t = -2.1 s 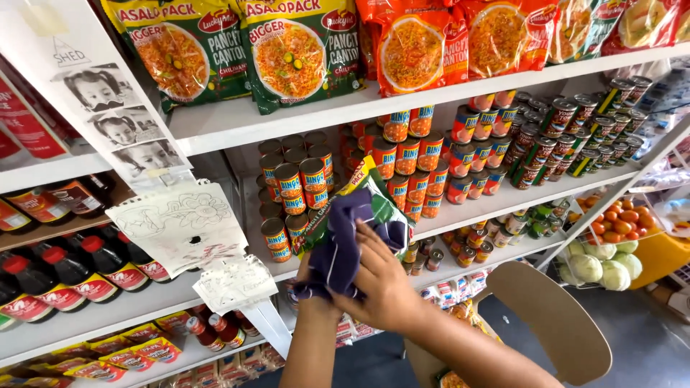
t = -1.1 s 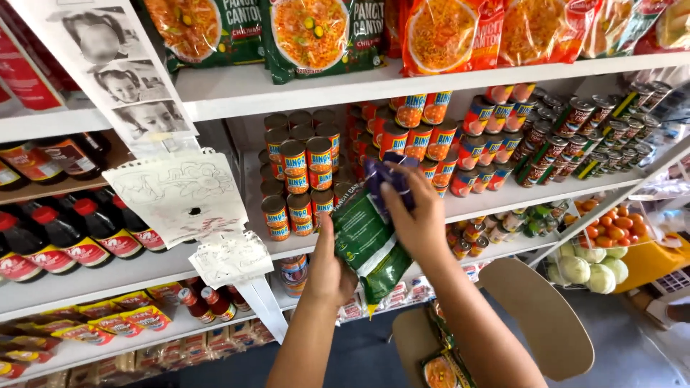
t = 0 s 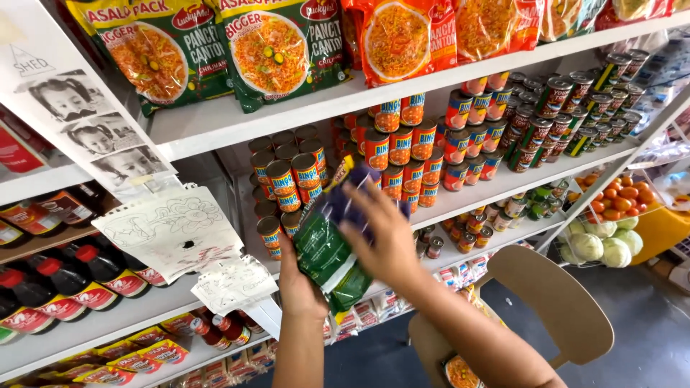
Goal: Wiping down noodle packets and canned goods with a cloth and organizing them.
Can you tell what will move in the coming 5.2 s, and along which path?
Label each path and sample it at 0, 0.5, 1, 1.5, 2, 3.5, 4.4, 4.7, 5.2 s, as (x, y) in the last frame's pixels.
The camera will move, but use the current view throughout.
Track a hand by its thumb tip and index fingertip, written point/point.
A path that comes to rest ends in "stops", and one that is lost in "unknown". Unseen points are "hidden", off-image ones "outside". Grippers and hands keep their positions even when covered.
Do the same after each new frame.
dark purple cloth with white stripes: (354, 203) (368, 215) (314, 266) (311, 260) (373, 195) (340, 212) (330, 277) (336, 194) (288, 256)
green and yellow pancit canton packet: (332, 246) (319, 240) (336, 225) (342, 219) (334, 240) (324, 232) (313, 225) (318, 239) (322, 224)
left hand: (281, 239)/(312, 224) (255, 245)/(284, 231) (272, 243)/(303, 224) (278, 244)/(303, 230) (279, 245)/(312, 231) (297, 236)/(315, 227) (264, 242)/(296, 228) (274, 246)/(306, 234) (262, 250)/(293, 232)
right hand: (343, 228)/(348, 187) (365, 228)/(366, 193) (311, 307)/(295, 269) (311, 291)/(294, 255) (368, 203)/(379, 181) (325, 244)/(326, 203) (343, 307)/(319, 293) (328, 216)/(324, 186) (283, 301)/(278, 269)

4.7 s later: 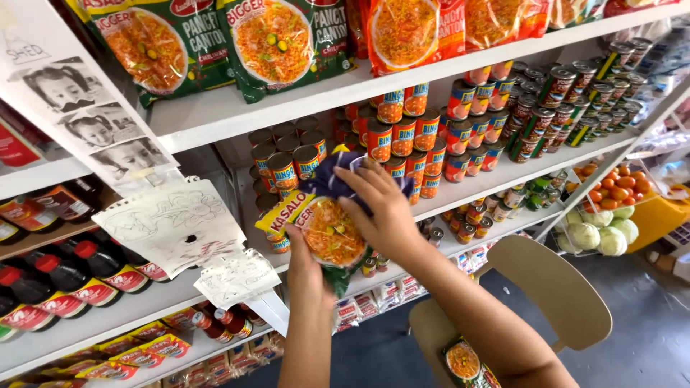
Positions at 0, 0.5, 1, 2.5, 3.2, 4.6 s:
dark purple cloth with white stripes: (350, 178) (303, 240) (315, 219) (381, 210) (355, 173) (370, 243)
green and yellow pancit canton packet: (329, 224) (334, 210) (332, 245) (347, 220) (353, 246) (326, 213)
left hand: (286, 230)/(316, 219) (274, 235)/(304, 217) (289, 254)/(320, 242) (310, 234)/(336, 212) (310, 237)/(330, 233) (289, 242)/(341, 222)
right hand: (342, 200)/(339, 169) (298, 284)/(293, 252) (311, 250)/(301, 223) (378, 248)/(375, 214) (353, 188)/(355, 177) (375, 254)/(379, 229)

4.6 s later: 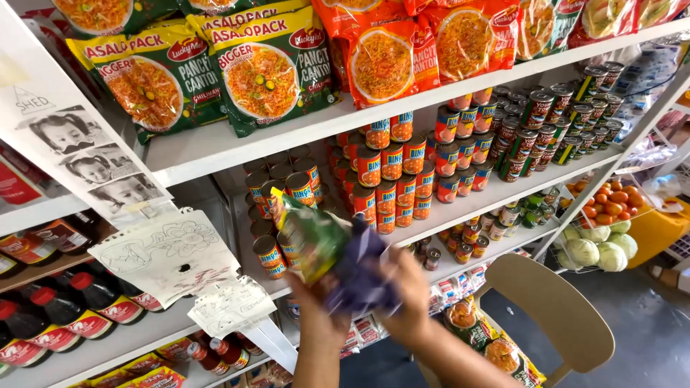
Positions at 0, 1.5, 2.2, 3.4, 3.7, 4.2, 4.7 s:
dark purple cloth with white stripes: (361, 275) (396, 213) outside outside (148, 9) (210, 16) outside
green and yellow pancit canton packet: (318, 246) (333, 213) (90, 39) (163, 98) (168, 97) (119, 104) (119, 104)
left hand: (284, 276)/(335, 253) (344, 254)/(309, 213) (86, 82)/(52, 65) (142, 162)/(140, 122) (171, 147)/(156, 122) (226, 100)/(199, 104) (257, 111)/(237, 120)
right hand: (366, 286)/(368, 261) (377, 254)/(377, 242) (198, 23)/outside (190, 26)/outside (190, 26)/(173, 4) (230, 45)/outside (199, 23)/outside

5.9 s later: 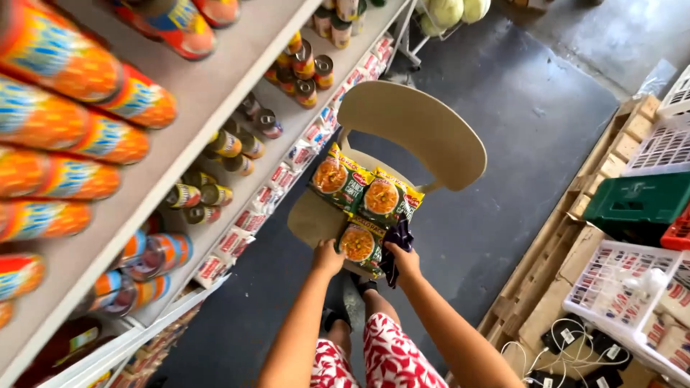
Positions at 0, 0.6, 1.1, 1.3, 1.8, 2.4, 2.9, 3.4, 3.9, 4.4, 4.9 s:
dark purple cloth with white stripes: (397, 242) (393, 257) (324, 229) (200, 298) hidden hidden hidden hidden hidden hidden hidden
green and yellow pancit canton packet: (363, 245) (369, 254) (267, 279) (135, 387) outside hidden hidden outside hidden outside outside
left hand: (347, 252)/(335, 241) (365, 256)/(353, 257) (256, 318)/(256, 277) outside/(111, 376) outside unknown
right hand: (383, 244)/(392, 247) (380, 253)/(390, 256) (315, 257)/(320, 236) (196, 342)/(194, 298) unknown

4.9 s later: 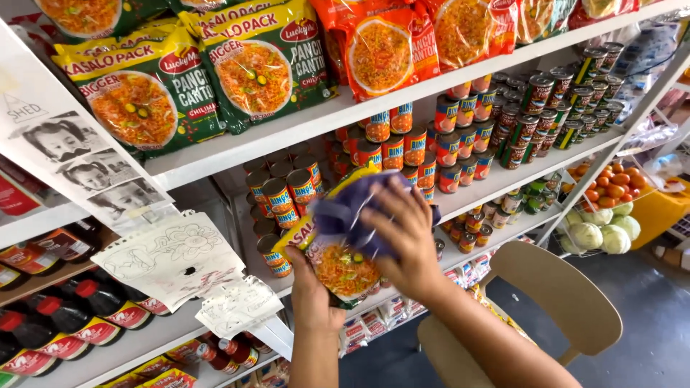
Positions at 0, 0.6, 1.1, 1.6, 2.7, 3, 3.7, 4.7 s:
dark purple cloth with white stripes: (361, 213) (343, 234) (335, 199) (347, 254) (335, 233) (309, 289) (358, 201) (331, 232)
green and yellow pancit canton packet: (340, 250) (354, 216) (353, 264) (331, 223) (314, 253) (341, 228) (365, 251) (332, 232)
left hand: (307, 252)/(318, 231) (297, 251)/(331, 231) (302, 253)/(340, 239) (280, 264)/(314, 238) (261, 269)/(293, 251) (269, 269)/(304, 244) (309, 247)/(351, 230) (281, 256)/(312, 230)
right hand: (369, 255)/(357, 219) (343, 273)/(329, 239) (350, 235)/(336, 193) (357, 286)/(335, 264) (320, 263)/(337, 223) (301, 336)/(300, 295) (352, 237)/(340, 204) (350, 252)/(339, 219)

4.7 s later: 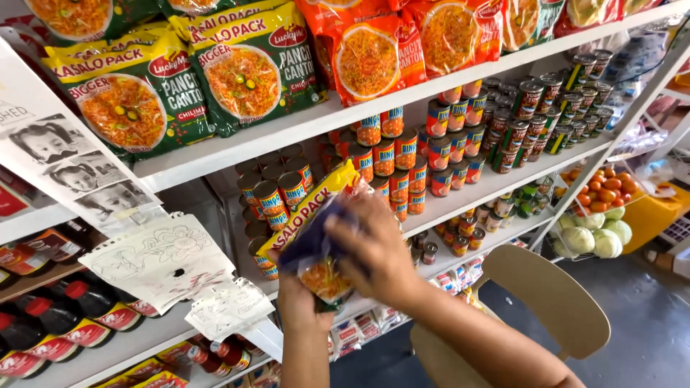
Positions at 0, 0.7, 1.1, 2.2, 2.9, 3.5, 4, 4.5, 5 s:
dark purple cloth with white stripes: (321, 237) (279, 247) (305, 276) (381, 216) (330, 271) (305, 251) (317, 208) (326, 200) (313, 272)
green and yellow pancit canton packet: (323, 237) (337, 221) (325, 225) (321, 237) (316, 210) (318, 209) (312, 247) (311, 249) (334, 224)
left hand: (272, 261)/(303, 235) (267, 260)/(308, 236) (258, 261)/(287, 241) (312, 263)/(308, 240) (292, 260)/(302, 224) (280, 257)/(301, 234) (269, 261)/(296, 240) (262, 263)/(295, 238) (267, 260)/(299, 237)
right hand: (340, 258)/(329, 224) (280, 286)/(265, 264) (318, 293)/(299, 278) (366, 230)/(363, 214) (331, 278)/(332, 258) (308, 288)/(292, 259) (327, 245)/(320, 219) (341, 254)/(323, 216) (302, 317)/(317, 309)

